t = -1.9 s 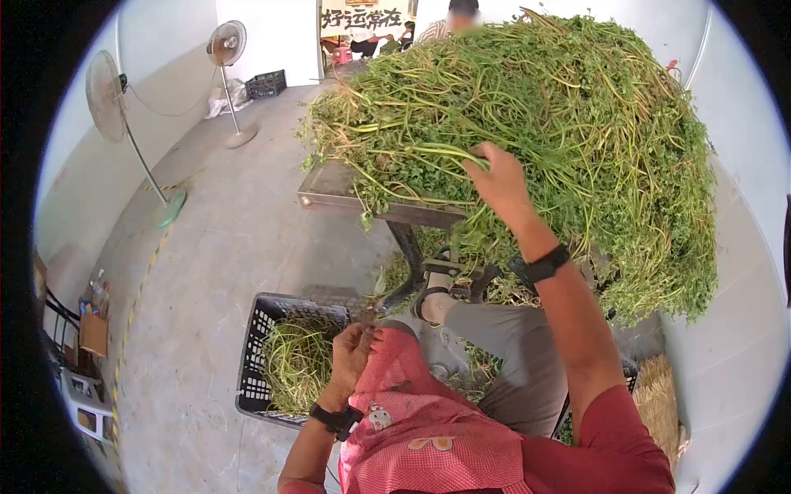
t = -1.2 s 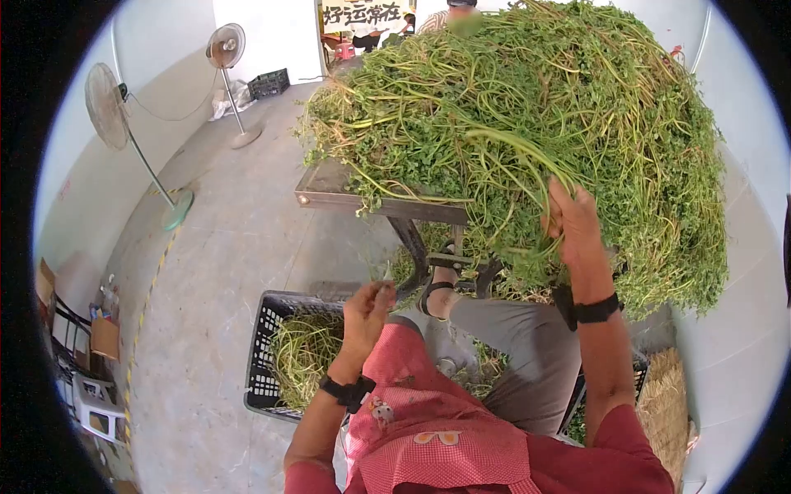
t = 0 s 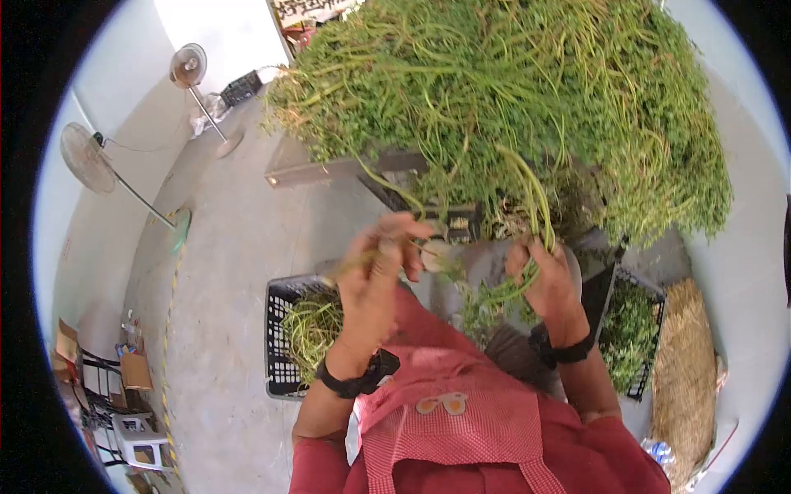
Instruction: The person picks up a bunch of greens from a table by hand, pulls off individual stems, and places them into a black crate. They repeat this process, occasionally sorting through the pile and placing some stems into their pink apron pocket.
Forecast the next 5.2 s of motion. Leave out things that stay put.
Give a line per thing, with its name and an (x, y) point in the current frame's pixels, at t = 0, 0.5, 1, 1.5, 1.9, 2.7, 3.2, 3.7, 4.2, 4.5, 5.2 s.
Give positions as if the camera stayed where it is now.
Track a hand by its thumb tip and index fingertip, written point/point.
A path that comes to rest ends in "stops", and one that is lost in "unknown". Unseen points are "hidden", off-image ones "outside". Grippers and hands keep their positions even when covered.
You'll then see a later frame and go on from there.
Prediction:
bunch of green stems: (536, 241) (477, 285) (452, 300) (426, 306) (401, 325) (414, 334) (414, 342) (405, 323) (411, 330) (397, 317) (406, 322)
single green stem: (377, 253) (409, 294) hidden hidden hidden hidden hidden hidden hidden hidden hidden
handful of leafy tips: hidden hidden hidden hidden hidden hidden (499, 273) (497, 280) (494, 287) (557, 287) (534, 293)
left hand: (412, 252)/(418, 227) (382, 283)/(409, 273) (422, 291)/(438, 291) (421, 295)/(436, 293) (367, 283)/(384, 298) (391, 295)/(417, 311) (364, 292)/(381, 319) (363, 287)/(385, 304) (363, 285)/(378, 308) (341, 285)/(359, 296) (363, 286)/(385, 297)
right hand: (536, 239)/(526, 242) (474, 298)/(465, 291) (453, 320)/(447, 312) (437, 325)/(441, 309) (462, 305)/(458, 295) (431, 331)/(430, 318) (491, 260)/(490, 258) (438, 337)/(435, 323) (492, 265)/(483, 266) (566, 244)/(559, 241) (438, 334)/(440, 316)

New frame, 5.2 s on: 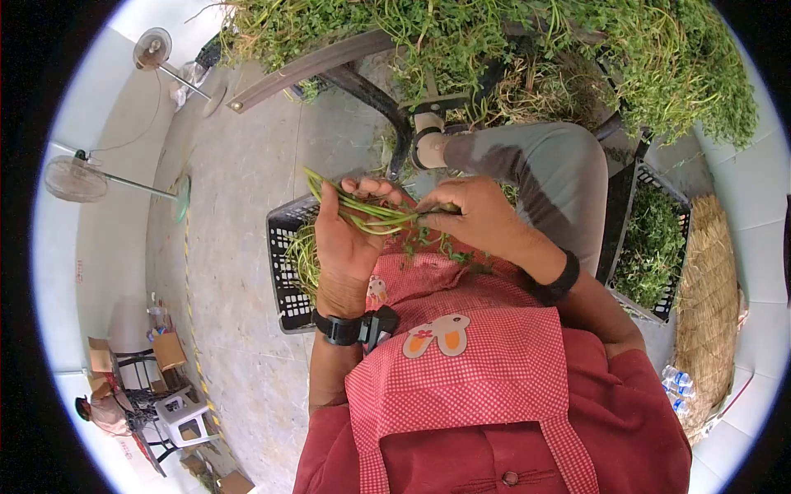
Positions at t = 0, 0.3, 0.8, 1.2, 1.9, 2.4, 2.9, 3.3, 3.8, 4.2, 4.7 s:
bunch of green stems: (381, 217) (385, 219) (383, 216) (382, 215) (379, 225) (395, 213) (392, 209) (387, 212) (382, 204) (377, 197) (382, 197)
handful of leafy tips: (541, 169) (524, 172) (494, 177) (450, 185) hidden hidden hidden hidden (504, 155) (488, 188) (464, 238)
left hand: (327, 183)/(349, 189) (347, 180)/(371, 198) (327, 187)/(343, 196) (327, 180)/(342, 190) (315, 191)/(328, 200) (403, 180)/(414, 191) (405, 179)/(413, 180) (380, 177)/(393, 178) (355, 164)/(371, 169) (342, 166)/(353, 171) (343, 166)/(355, 168)
right hand: (423, 228)/(424, 206) (438, 202)/(439, 197) (466, 197)/(469, 181) (440, 195)/(439, 175) (458, 217)/(450, 202) (444, 148)/(448, 162) (441, 208)/(443, 206) (438, 226)/(437, 214) (494, 125)/(490, 140) (431, 221)/(429, 208) (433, 210)/(433, 220)

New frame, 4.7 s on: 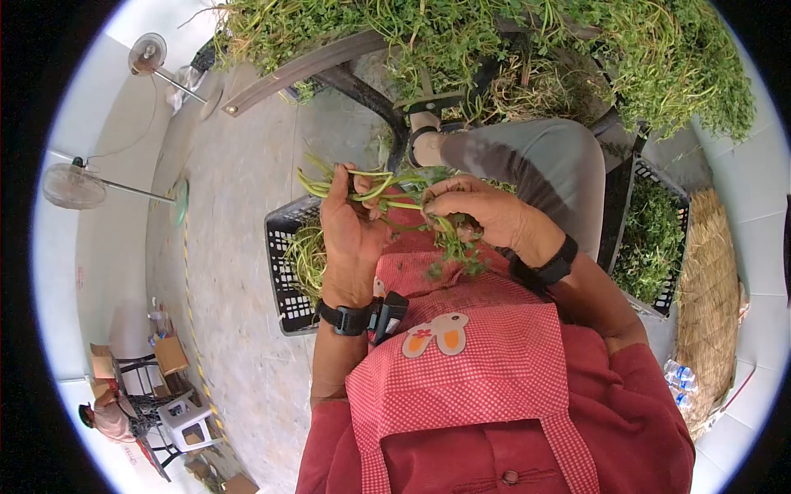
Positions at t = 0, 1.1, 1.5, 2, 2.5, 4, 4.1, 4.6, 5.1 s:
bunch of green stems: (377, 198) (378, 207) (382, 210) (386, 209) (376, 211) (394, 212) (391, 208) (410, 209) (398, 206)
handful of leafy tips: (460, 237) (567, 156) (453, 188) (441, 182) (653, 164) hidden hidden hidden hidden
left hand: (337, 167)/(349, 169) (333, 173)/(344, 176) (345, 171)/(354, 171) (366, 172)/(379, 177) (329, 174)/(344, 181) (365, 173)/(375, 180) (361, 176)/(371, 179) (380, 182)/(391, 185) (364, 180)/(380, 183)
right hand: (429, 209)/(429, 220) (580, 90)/(565, 94) (433, 207)/(433, 188) (434, 190)/(443, 173) (677, 147)/(673, 141) (506, 138)/(496, 146) (480, 204)/(471, 193) (443, 209)/(438, 190) (435, 216)/(427, 229)

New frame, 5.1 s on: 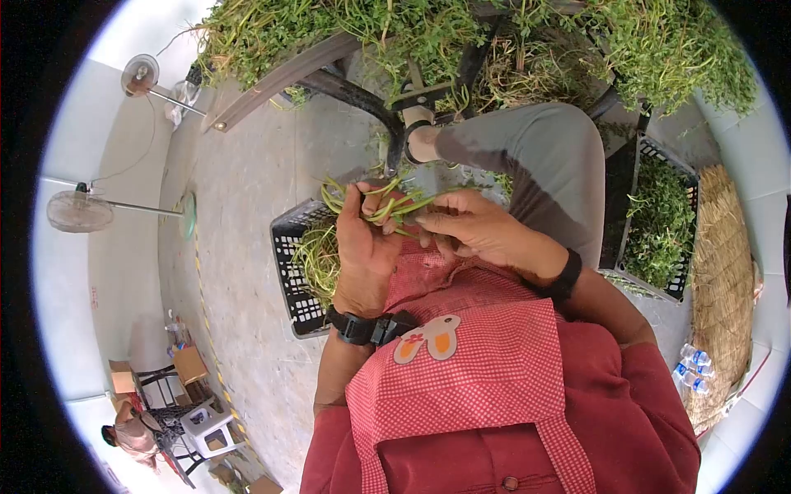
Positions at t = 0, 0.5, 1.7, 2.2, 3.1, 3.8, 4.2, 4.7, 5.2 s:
bunch of green stems: (383, 210) (367, 217) (335, 234) (331, 235) (377, 208) (367, 208) (356, 211) (358, 215) (357, 218)
handful of leafy sprigs: hidden hidden (489, 156) (423, 223) (424, 139) (443, 184) (463, 158) (445, 196) (444, 212)
left hand: (349, 185)/(364, 188) (329, 185)/(340, 189) (297, 201)/(307, 203) (289, 199)/(298, 207) (407, 196)/(415, 196) (401, 198)/(406, 195) (382, 194)/(387, 195) (370, 193)/(381, 191) (364, 192)/(377, 191)
right hand: (419, 217)/(414, 230) (447, 245)/(452, 250) (471, 123)/(477, 145) (425, 235)/(422, 225) (404, 160)/(410, 163) (425, 208)/(425, 206) (451, 155)/(451, 166) (434, 213)/(435, 209) (433, 237)/(437, 227)

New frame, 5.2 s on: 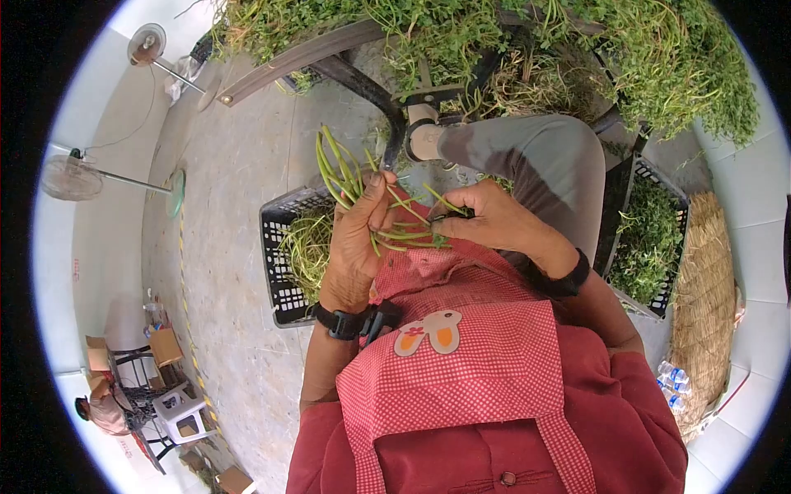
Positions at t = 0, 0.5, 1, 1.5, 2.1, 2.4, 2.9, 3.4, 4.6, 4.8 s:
bunch of green stems: (365, 204) (375, 207) (373, 203) (382, 208) (379, 218) (379, 222) (394, 215) (398, 211) (390, 223) (387, 216)
handful of leafy sprigs: (452, 207) (488, 158) (482, 194) (463, 199) (484, 209) (466, 216) (455, 211) (450, 203) (678, 200) hidden
left hand: (375, 179)/(388, 179) (383, 183)/(400, 196) (352, 174)/(376, 210) (373, 174)/(392, 212) (346, 177)/(369, 213) (344, 178)/(378, 213) (369, 178)/(416, 180) (377, 171)/(429, 163) (370, 177)/(395, 185) (383, 178)/(399, 180)
right hand: (440, 231)/(443, 221) (463, 165)/(463, 169) (462, 182)/(453, 185) (435, 220)/(434, 218) (461, 192)/(457, 207) (434, 234)/(420, 228) (427, 231)/(414, 215) (421, 218)/(419, 210) (669, 192)/(672, 196) (661, 233)/(685, 230)

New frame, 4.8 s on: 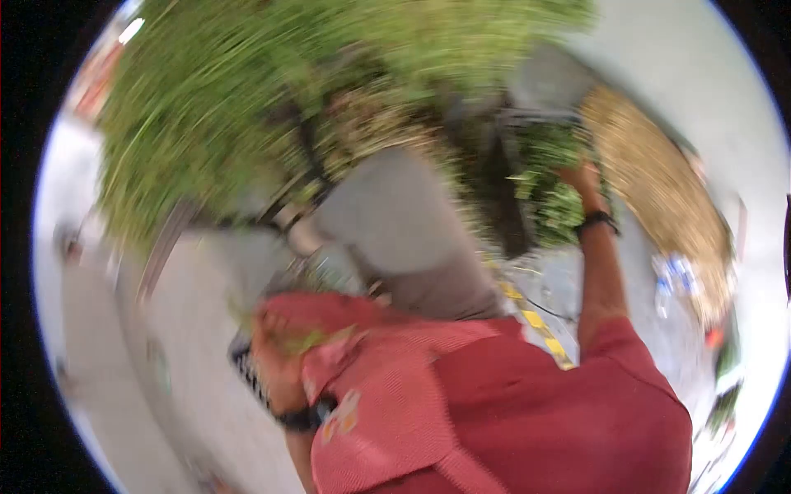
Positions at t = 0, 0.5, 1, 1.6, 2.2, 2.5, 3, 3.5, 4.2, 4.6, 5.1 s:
bunch of green stems: (282, 336) (239, 351) (186, 378) hidden hidden hidden hidden hidden hidden hidden hidden
left hand: (261, 312)/(276, 303) (235, 335)/(244, 316) (199, 375)/(194, 369) (280, 333)/(267, 320) (295, 327)/(292, 316) (291, 334)/(290, 323) (278, 334)/(285, 326) (290, 321)/(291, 315) (286, 318)/(291, 313) (274, 308)/(277, 300) (187, 221)/(161, 200)
right hand: (555, 172)/(580, 150) (366, 161)/(365, 159) (305, 341)/(305, 329) (277, 208)/(293, 177) (298, 286)/(306, 279) (243, 195)/(252, 181) (165, 106)/(174, 101) (174, 111)/(182, 90) outside outside (164, 95)/(141, 90)

